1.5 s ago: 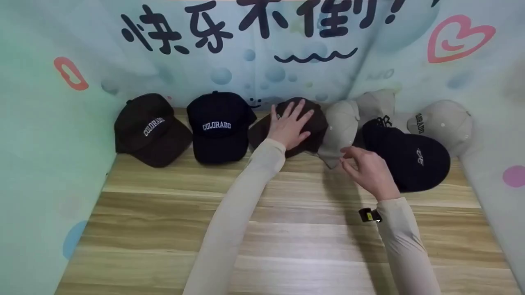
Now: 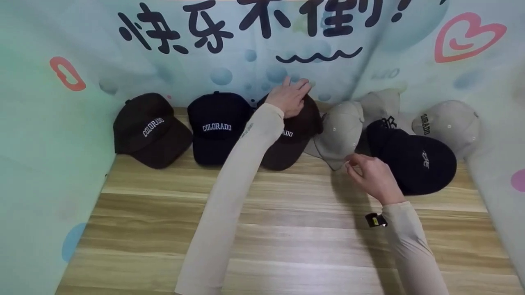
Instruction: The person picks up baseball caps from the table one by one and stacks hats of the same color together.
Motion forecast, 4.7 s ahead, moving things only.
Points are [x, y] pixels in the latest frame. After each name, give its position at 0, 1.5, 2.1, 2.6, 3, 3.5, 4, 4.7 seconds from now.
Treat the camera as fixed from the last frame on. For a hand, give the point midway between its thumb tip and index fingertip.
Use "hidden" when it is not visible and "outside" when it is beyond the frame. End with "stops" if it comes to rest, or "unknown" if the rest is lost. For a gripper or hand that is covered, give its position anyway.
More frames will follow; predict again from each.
brown COLORADO cap: [286, 131] [276, 134] [278, 140] [272, 145] [265, 151] [260, 157] [242, 179] [227, 192]
left hand: [305, 88] [290, 105] [290, 112] [284, 117] [278, 121] [272, 128] [253, 145] [236, 146]
right hand: [345, 158] [351, 148] [349, 148] [348, 147] [348, 149] [349, 150] [346, 152] [336, 152]

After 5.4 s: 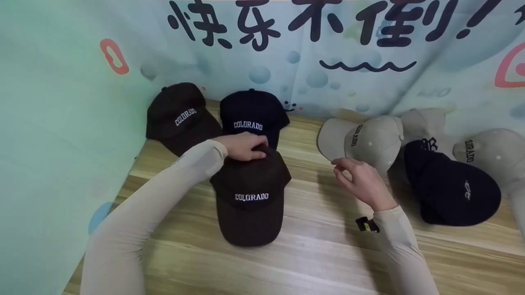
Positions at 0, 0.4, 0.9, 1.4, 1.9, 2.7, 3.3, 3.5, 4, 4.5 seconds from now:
brown COLORADO cap: [182, 117] [182, 117] [182, 117] [183, 120] [184, 127] [188, 130] [187, 130] [186, 128] [181, 117] [182, 108]
left hand: [264, 147] [252, 136] [215, 120] [187, 108] [180, 105] [177, 96] [157, 88] [158, 85] [168, 72] [172, 61]
right hand: [333, 162] [331, 163] [331, 165] [334, 168] [342, 172] [349, 173] [351, 173] [352, 173] [360, 167] [353, 160]

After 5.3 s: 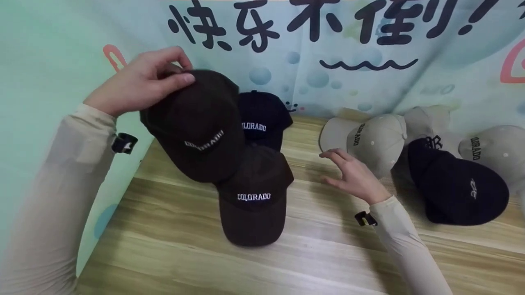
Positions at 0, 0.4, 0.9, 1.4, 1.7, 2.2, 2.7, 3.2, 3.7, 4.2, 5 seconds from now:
brown COLORADO cap: [197, 125] [225, 169] [253, 196] [255, 201] [256, 199] [258, 202] [254, 197] [254, 196] [247, 192] [228, 193] [225, 193]
left hand: [192, 73] [230, 119] [261, 152] [263, 153] [267, 151] [262, 161] [262, 154] [273, 167] [265, 181] [243, 185] [252, 181]
right hand: [319, 161] [305, 169] [307, 173] [301, 176] [290, 170] [281, 184] [280, 173] [287, 170] [306, 172] [328, 175] [440, 165]

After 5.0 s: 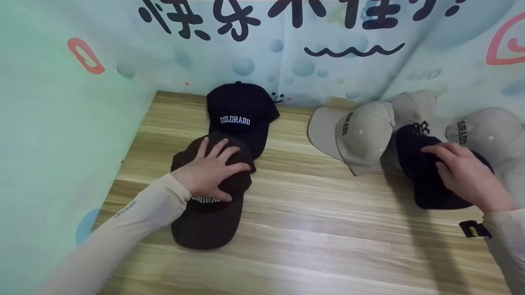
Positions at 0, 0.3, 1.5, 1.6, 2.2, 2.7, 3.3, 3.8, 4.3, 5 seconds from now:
black cap with gothic R: [441, 171] [443, 172] [422, 164] [412, 167] [354, 187] [304, 192] [296, 193] stops
left hand: [239, 178] [254, 185] [263, 189] [263, 189] [257, 187] [248, 174] [243, 160] [232, 107] [236, 81] [237, 76]
right hand: [428, 151] [412, 163] [465, 136] unknown

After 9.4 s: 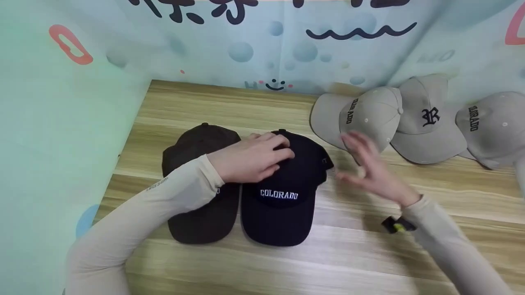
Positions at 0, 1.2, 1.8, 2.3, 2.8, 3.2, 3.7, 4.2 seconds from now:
beige COLORADO cap: [361, 120] [379, 132] [418, 155] [391, 198] [371, 165] stops
left hand: [284, 156] [314, 169] [316, 168] [314, 170] [309, 169] [308, 171] [301, 154] [296, 151]
right hand: [339, 150] [404, 96] [446, 124] [408, 154] [386, 117] [381, 112] [417, 92] [413, 93]

